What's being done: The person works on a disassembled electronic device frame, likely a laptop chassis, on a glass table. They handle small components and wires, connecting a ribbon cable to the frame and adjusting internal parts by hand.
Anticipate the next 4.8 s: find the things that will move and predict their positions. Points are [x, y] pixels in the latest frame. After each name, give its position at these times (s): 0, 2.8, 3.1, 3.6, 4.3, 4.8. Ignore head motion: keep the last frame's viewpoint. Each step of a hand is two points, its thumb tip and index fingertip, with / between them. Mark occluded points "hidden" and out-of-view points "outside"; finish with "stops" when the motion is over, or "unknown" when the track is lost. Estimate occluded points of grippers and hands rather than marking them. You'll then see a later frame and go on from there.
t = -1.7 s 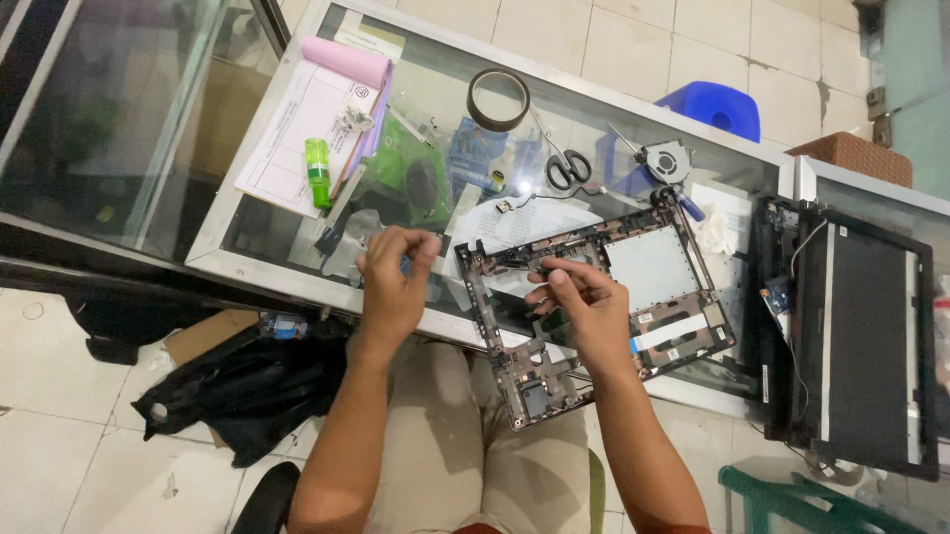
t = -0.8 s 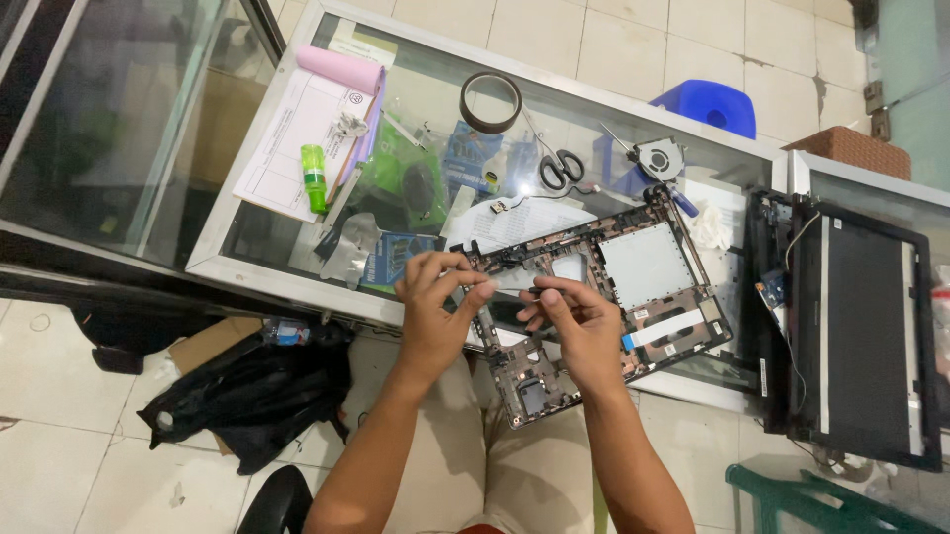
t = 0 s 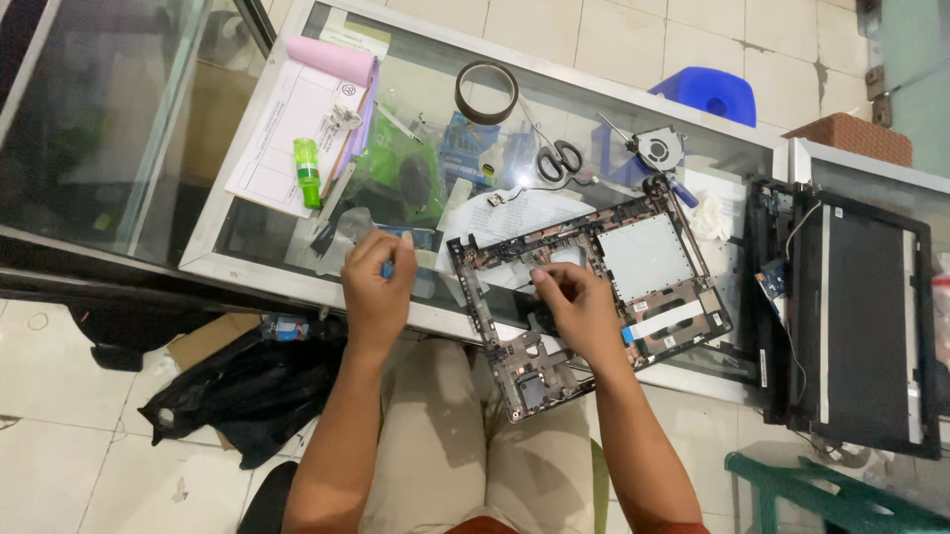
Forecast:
right hand: [532, 275]/[532, 278] outside outside outside outside outside

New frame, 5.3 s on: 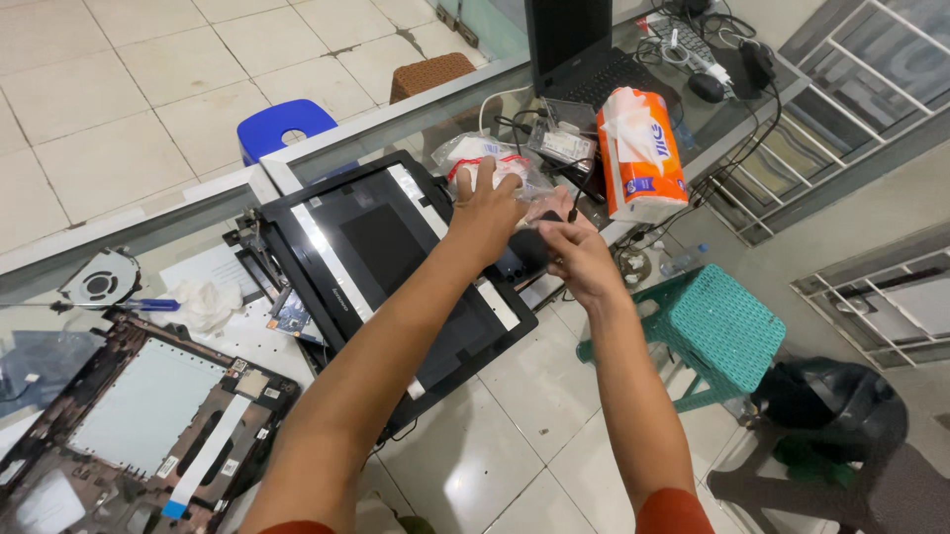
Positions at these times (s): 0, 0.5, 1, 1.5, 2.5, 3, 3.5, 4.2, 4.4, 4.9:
left hand: [512, 225]/[517, 217] [351, 400]/[344, 373] outside outside outside outside outside outside outside outside
right hand: [541, 227]/[536, 225] [416, 344]/[405, 346] outside outside outside outside outside outside outside outside

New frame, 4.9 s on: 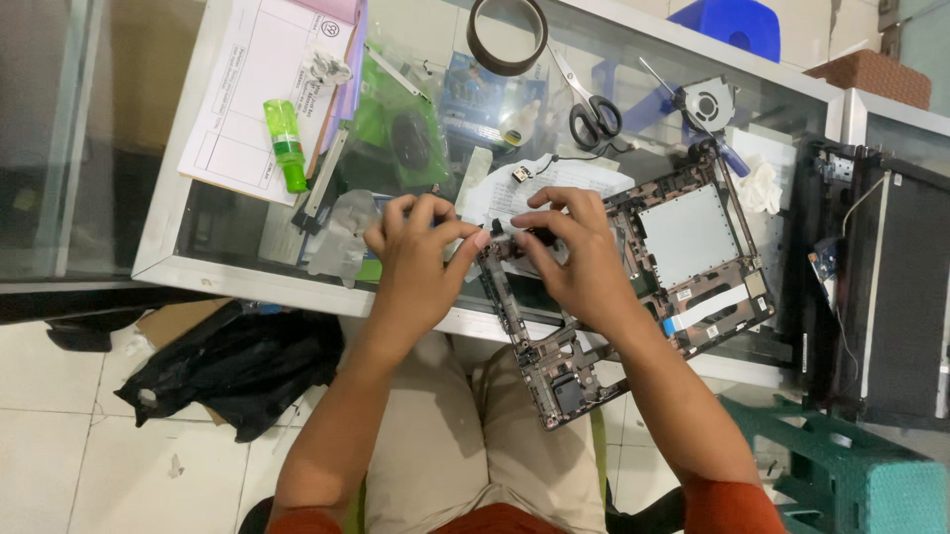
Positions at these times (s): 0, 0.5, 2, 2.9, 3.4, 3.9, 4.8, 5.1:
left hand: [483, 238]/[478, 244] [455, 215]/[449, 235] [465, 262]/[488, 253] [462, 263]/[489, 250] [461, 265]/[489, 253] [428, 223]/[429, 247] [419, 187]/[421, 191] [445, 186]/[428, 181]
right hand: [520, 236]/[516, 225] [505, 240]/[507, 239] [542, 292]/[531, 301] [506, 317]/[505, 297] [595, 260]/[599, 248] [796, 323]/[722, 358] [751, 306]/[722, 329] [757, 300]/[754, 295]

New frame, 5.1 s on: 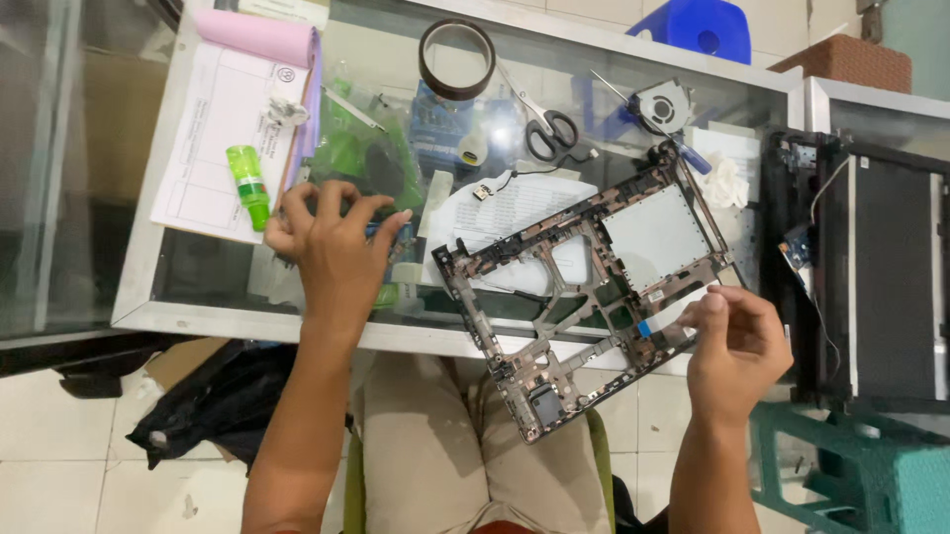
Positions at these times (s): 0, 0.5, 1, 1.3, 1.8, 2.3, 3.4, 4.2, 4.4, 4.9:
black laptop chassis frame: [591, 289] [591, 289] [591, 289] [592, 286] [593, 295] [596, 305] [599, 303] [600, 305] [602, 311] [601, 351]
left hand: [401, 209]/[385, 207] [385, 207]/[379, 220] [377, 207]/[377, 227] [379, 206]/[374, 229] [387, 208]/[379, 222] [425, 242]/[413, 243] [351, 200]/[333, 180] [391, 213]/[384, 219] [371, 199]/[362, 203] [395, 210]/[388, 220]
right hand: [714, 295]/[713, 290] [732, 341]/[707, 357] [643, 392]/[613, 395] [609, 386]/[587, 377] [622, 390]/[607, 386] [611, 404]/[600, 395] [603, 401]/[601, 382] [646, 377]/[626, 366] [646, 388]/[630, 373] [654, 431]/[638, 416]

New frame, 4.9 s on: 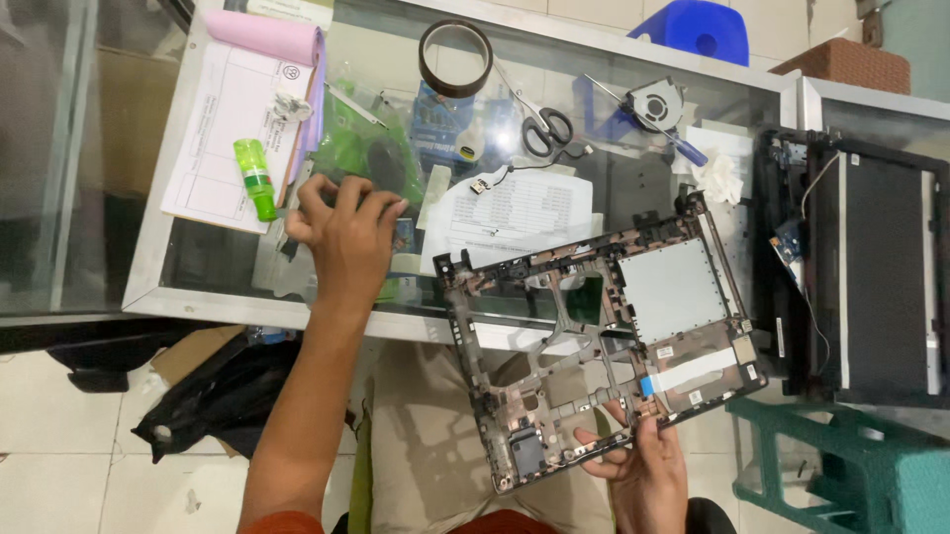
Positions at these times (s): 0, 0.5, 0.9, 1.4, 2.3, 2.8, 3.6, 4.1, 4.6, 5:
black laptop chassis frame: [597, 341] [606, 361] [614, 339] [602, 329] [596, 309] [601, 316] [589, 314] [590, 313] [580, 319] [582, 316]
left hand: [397, 201]/[390, 211] [396, 193]/[385, 200] [414, 199]/[405, 179] [500, 233]/[485, 223] [463, 228]/[482, 221] [489, 212]/[472, 219] [486, 188]/[489, 192] [471, 275]/[448, 254] [466, 399]/[459, 383] [464, 397]/[454, 380]
right hand: [648, 419]/[633, 406] [653, 446]/[646, 420] [652, 419]/[641, 400] [638, 407]/[622, 398] [616, 390]/[596, 388] [622, 396]/[605, 379] [602, 389]/[572, 383] [659, 351]/[649, 361] [506, 215]/[507, 211] [497, 214]/[493, 215]

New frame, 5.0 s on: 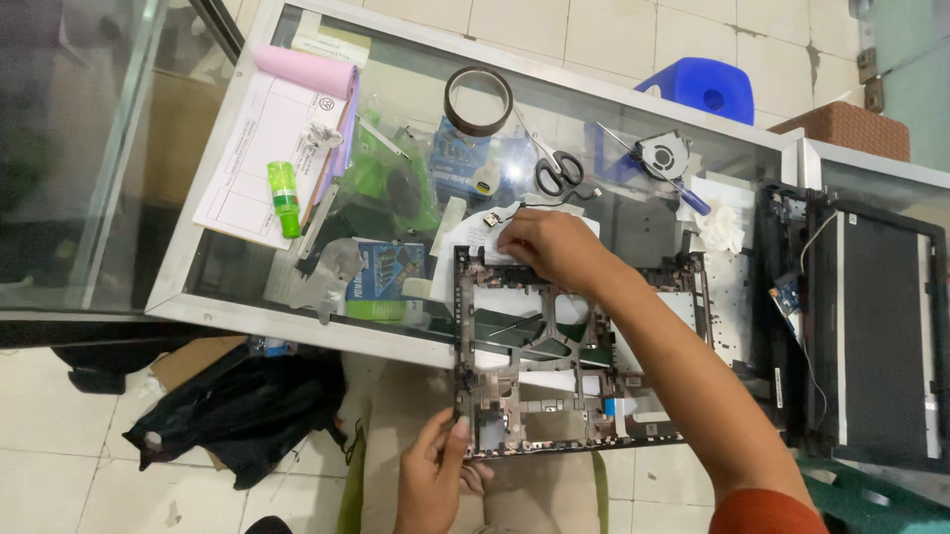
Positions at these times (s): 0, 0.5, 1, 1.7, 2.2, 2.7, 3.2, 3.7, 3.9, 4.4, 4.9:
black laptop chassis frame: [582, 353] [584, 346] [582, 343] [582, 343] [582, 343] [582, 343] [582, 343] [583, 346] [590, 351] [594, 361] [645, 344]
left hand: [462, 426]/[453, 408] [454, 409]/[445, 391] [517, 353]/[513, 327] [463, 261]/[456, 265] [477, 256]/[468, 259] [488, 273]/[481, 276] [482, 275]/[486, 269] [468, 251]/[474, 235] [463, 252]/[468, 236] [451, 271]/[450, 250] [501, 345]/[491, 321]
right hand: [506, 249]/[503, 250] [509, 232]/[505, 235] [551, 333]/[545, 332] [532, 239]/[527, 230] [496, 260]/[492, 243] [498, 277]/[492, 265] [503, 277]/[498, 273] [657, 451]/[654, 454] [658, 460]/[643, 459] [693, 466]/[673, 462] [742, 372]/[744, 371]

